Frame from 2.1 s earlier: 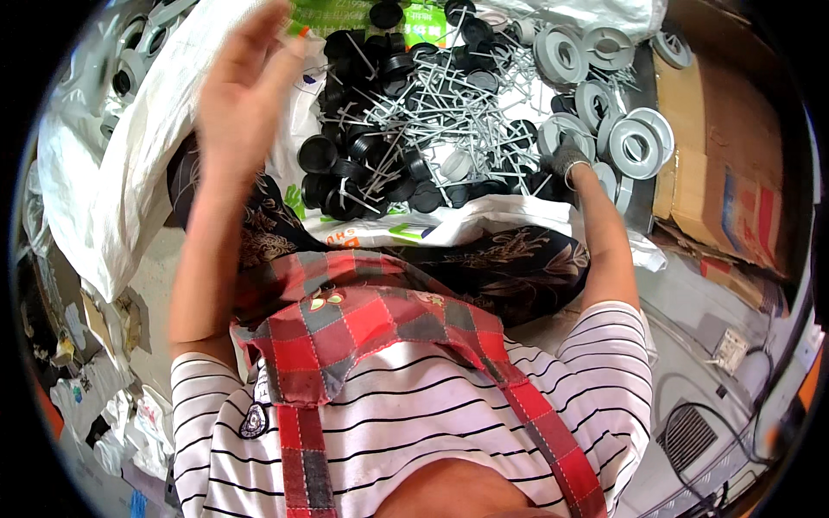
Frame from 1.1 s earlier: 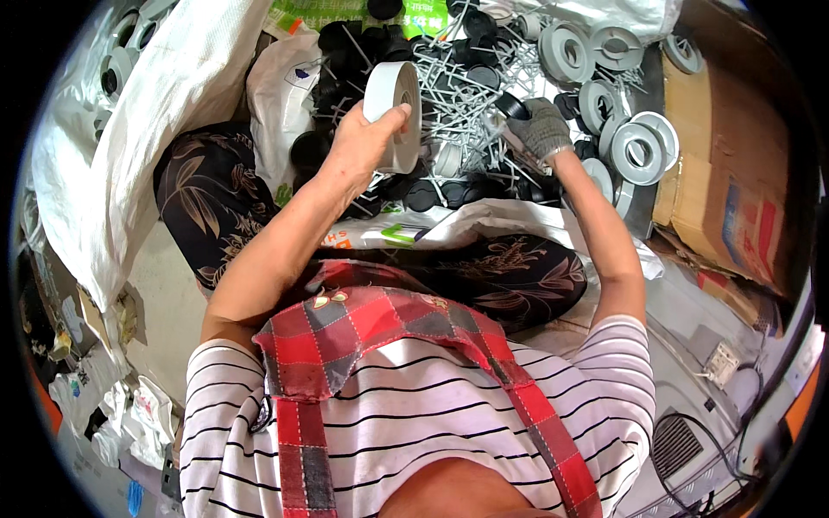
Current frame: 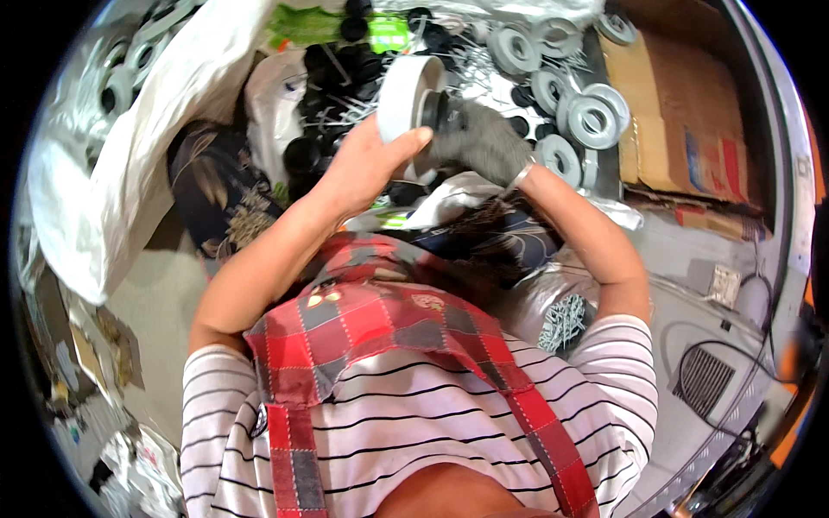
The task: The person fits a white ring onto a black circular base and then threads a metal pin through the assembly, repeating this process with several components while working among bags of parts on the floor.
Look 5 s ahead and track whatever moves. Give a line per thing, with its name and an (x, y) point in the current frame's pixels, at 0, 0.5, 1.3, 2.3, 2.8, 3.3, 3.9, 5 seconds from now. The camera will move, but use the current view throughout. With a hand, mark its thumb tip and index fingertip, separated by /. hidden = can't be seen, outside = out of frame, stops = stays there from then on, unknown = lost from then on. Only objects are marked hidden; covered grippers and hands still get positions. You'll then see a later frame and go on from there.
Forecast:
grey-white plastic ring: hidden hidden hidden hidden (552, 173) (544, 171) (436, 124) (401, 113)
left hand: (426, 129)/(430, 118) (209, 6)/outside (310, 40)/(299, 14) (354, 78)/(354, 44) (369, 101)/(372, 71) (374, 100)/(374, 70) (403, 145)/(435, 105) (404, 92)/(422, 100)
right hand: (432, 134)/(433, 130) (585, 110)/(609, 129) (536, 85)/(532, 85) (462, 124)/(460, 109) (507, 120)/(512, 118) (541, 148)/(550, 153) (442, 117)/(447, 103) (437, 147)/(431, 77)

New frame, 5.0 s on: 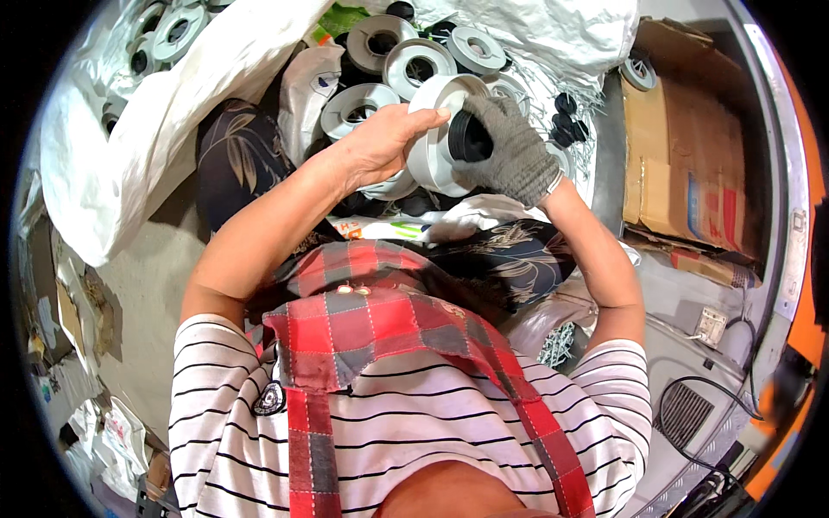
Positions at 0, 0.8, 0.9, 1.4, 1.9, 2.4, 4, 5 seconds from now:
grey-white plastic ring: (420, 70) (420, 70) (420, 70) (415, 79) (435, 96) (430, 160) hidden hidden
white round cap: hidden (513, 140) (513, 140) (499, 123) (484, 106) (454, 167) hidden hidden
grey-white plastic ring: (360, 113) (360, 113) (360, 113) (360, 113) (360, 113) (360, 113) (361, 86) (378, 102)
right hand: (464, 169)/(469, 101) (508, 113)/(509, 116) (530, 126)/(542, 117) (511, 155)/(498, 138) (474, 126)/(492, 82) (455, 193)/(442, 138) (393, 112)/(396, 93) (398, 83)/(403, 80)

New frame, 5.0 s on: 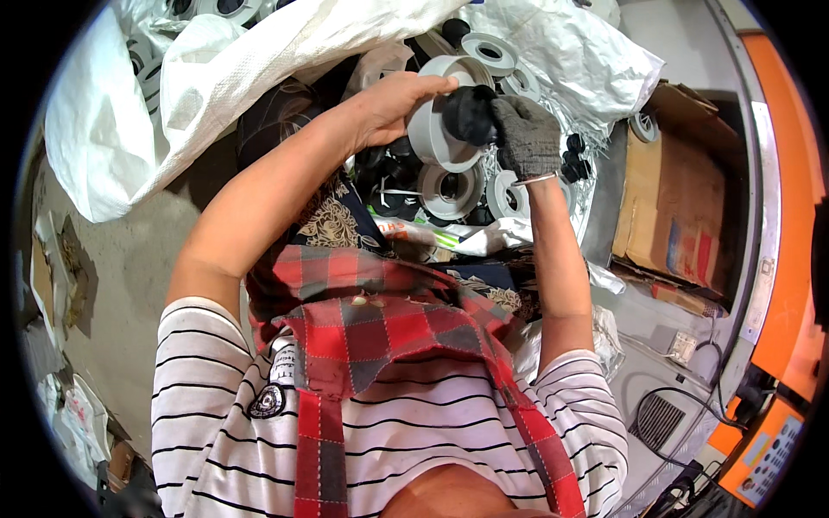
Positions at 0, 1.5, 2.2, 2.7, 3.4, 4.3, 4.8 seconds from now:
grey-white plastic ring: (447, 113) (461, 120) (469, 107) hidden hidden hidden hidden
black round cap: (469, 114) (486, 126) (493, 136) hidden hidden hidden hidden
grey-white plastic ring: hidden hidden hidden (449, 118) (459, 82) (456, 115) (455, 151)
black round cap: hidden hidden hidden hidden hidden (482, 118) (482, 162)
left hand: (456, 83)/(464, 91) (475, 116)/(480, 113) (481, 157)/(480, 127) (530, 47)/(515, 5) (449, 68)/(448, 67) (471, 96)/(472, 106) (478, 142)/(480, 144)
right hand: (491, 105)/(489, 103) (466, 149)/(491, 96) (478, 132)/(476, 111) (439, 138)/(454, 124) (485, 94)/(470, 81) (464, 142)/(483, 99) (469, 176)/(478, 140)

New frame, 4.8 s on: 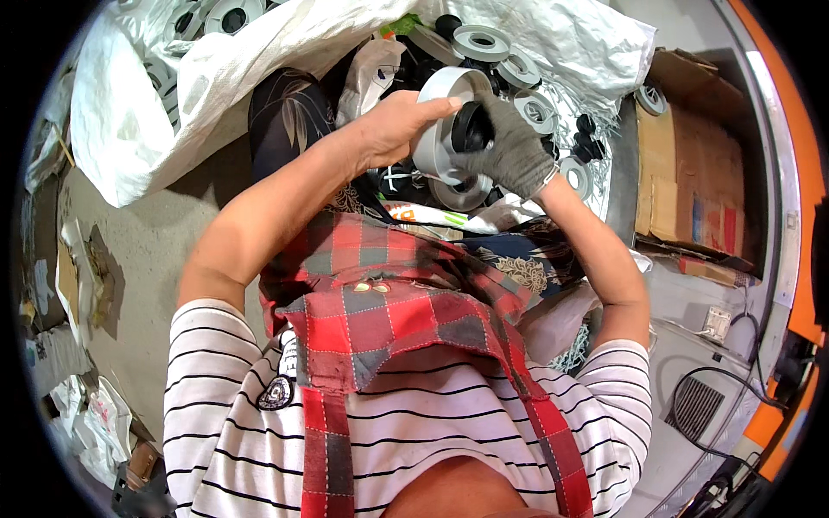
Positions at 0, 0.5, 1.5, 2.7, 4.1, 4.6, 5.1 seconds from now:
grey-white plastic ring: (460, 185) (459, 179) (408, 72) (458, 124) hidden hidden hidden
black round cap: hidden hidden (441, 131) (472, 137) hidden hidden hidden
grey-white plastic ring: (517, 168) (517, 168) (517, 168) hidden hidden (422, 93) (454, 111)
white round cap: hidden hidden hidden hidden (467, 149) (481, 158) (485, 108)
right hand: (461, 143)/(464, 108) (465, 164)/(468, 135) (451, 122)/(453, 120) (462, 132)/(461, 126) (493, 124)/(504, 123) (469, 171)/(480, 157) (475, 111)/(487, 94)

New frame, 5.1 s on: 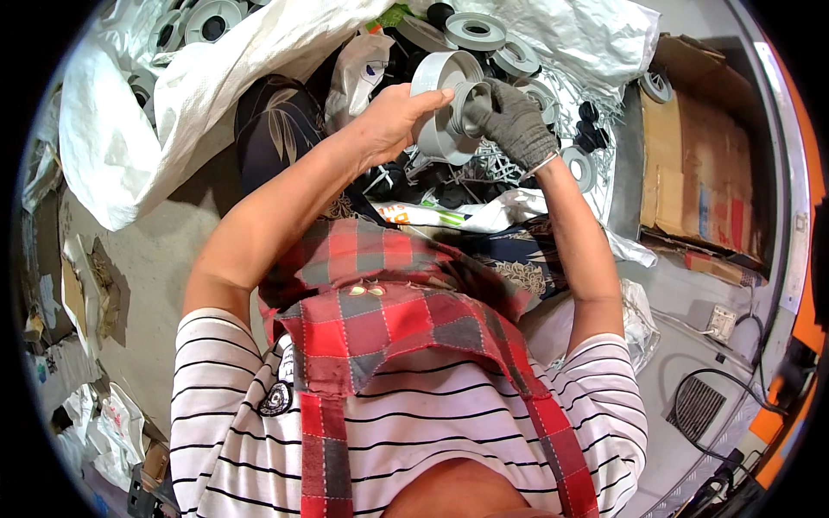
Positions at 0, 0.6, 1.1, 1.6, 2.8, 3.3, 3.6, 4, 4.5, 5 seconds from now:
grey-white plastic ring: (446, 106) (443, 143) (442, 113) hidden hidden hidden hidden hidden hidden hidden
white round cap: (471, 109) (472, 157) (471, 122) hidden hidden hidden hidden hidden hidden hidden
grey-white plastic ring: (422, 35) (422, 35) (422, 35) (422, 35) (422, 35) (422, 35) (422, 35) (428, 58) (435, 89) (441, 120)
grey-white plastic ring: (475, 31) (475, 31) (475, 31) (480, 27) (464, 112) (422, 34) (434, 66) (473, 105) (472, 99) hidden
black round cap: hidden hidden hidden hidden hidden hidden (480, 77) (492, 102) (490, 102) hidden
left hand: (450, 93)/(460, 99) (448, 125)/(459, 128) (463, 130)/(464, 113) outside (441, 127)/(431, 117) (445, 51)/(424, 58) (450, 56)/(450, 65) (472, 89)/(480, 96) (488, 113)/(486, 94) unknown
right hand: (465, 108)/(478, 88) (475, 182)/(461, 122) (455, 152)/(475, 106) (461, 55)/(482, 47) (468, 91)/(474, 89) (463, 85)/(465, 69) (476, 85)/(497, 63) (490, 134)/(498, 72) (496, 123)/(496, 106) (449, 143)/(463, 111)

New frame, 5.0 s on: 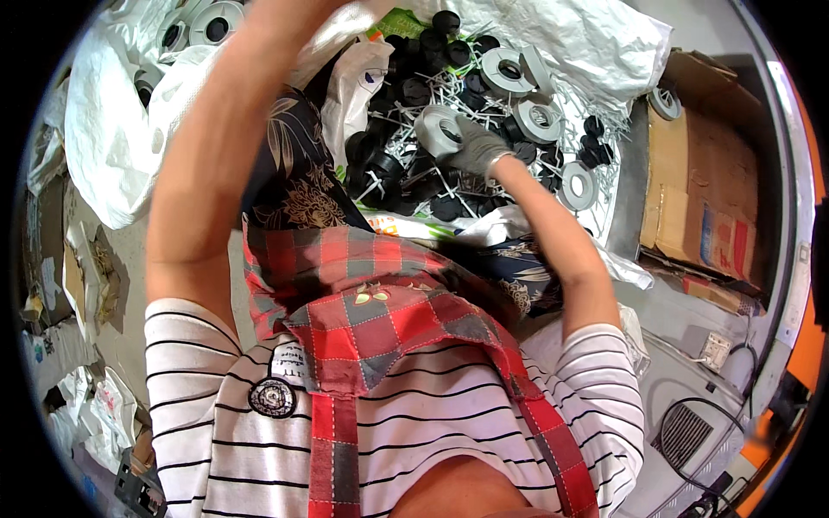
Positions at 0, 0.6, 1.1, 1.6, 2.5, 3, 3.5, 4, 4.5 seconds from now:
grey-white plastic ring: (442, 131) (409, 121) (422, 109) (454, 150) hidden hidden hidden hidden hidden
black round cap: hidden (474, 96) (444, 109) (473, 156) hidden hidden hidden hidden hidden
grey-white plastic ring: (506, 71) (506, 71) (506, 71) (506, 71) (513, 71) (480, 117) (462, 90) (435, 44) (421, 57)
grey-white plastic ring: (536, 71) (536, 71) (536, 71) (536, 71) (536, 71) (536, 71) (525, 59) (505, 97) (474, 132)
right hand: (446, 155)/(463, 123) (465, 96)/(478, 84) (460, 123)/(462, 106) (479, 184)/(463, 126) (501, 95)/(516, 78) (470, 147)/(478, 129) (485, 62)/(498, 55) (495, 126)/(491, 99) (504, 98)/(511, 75)

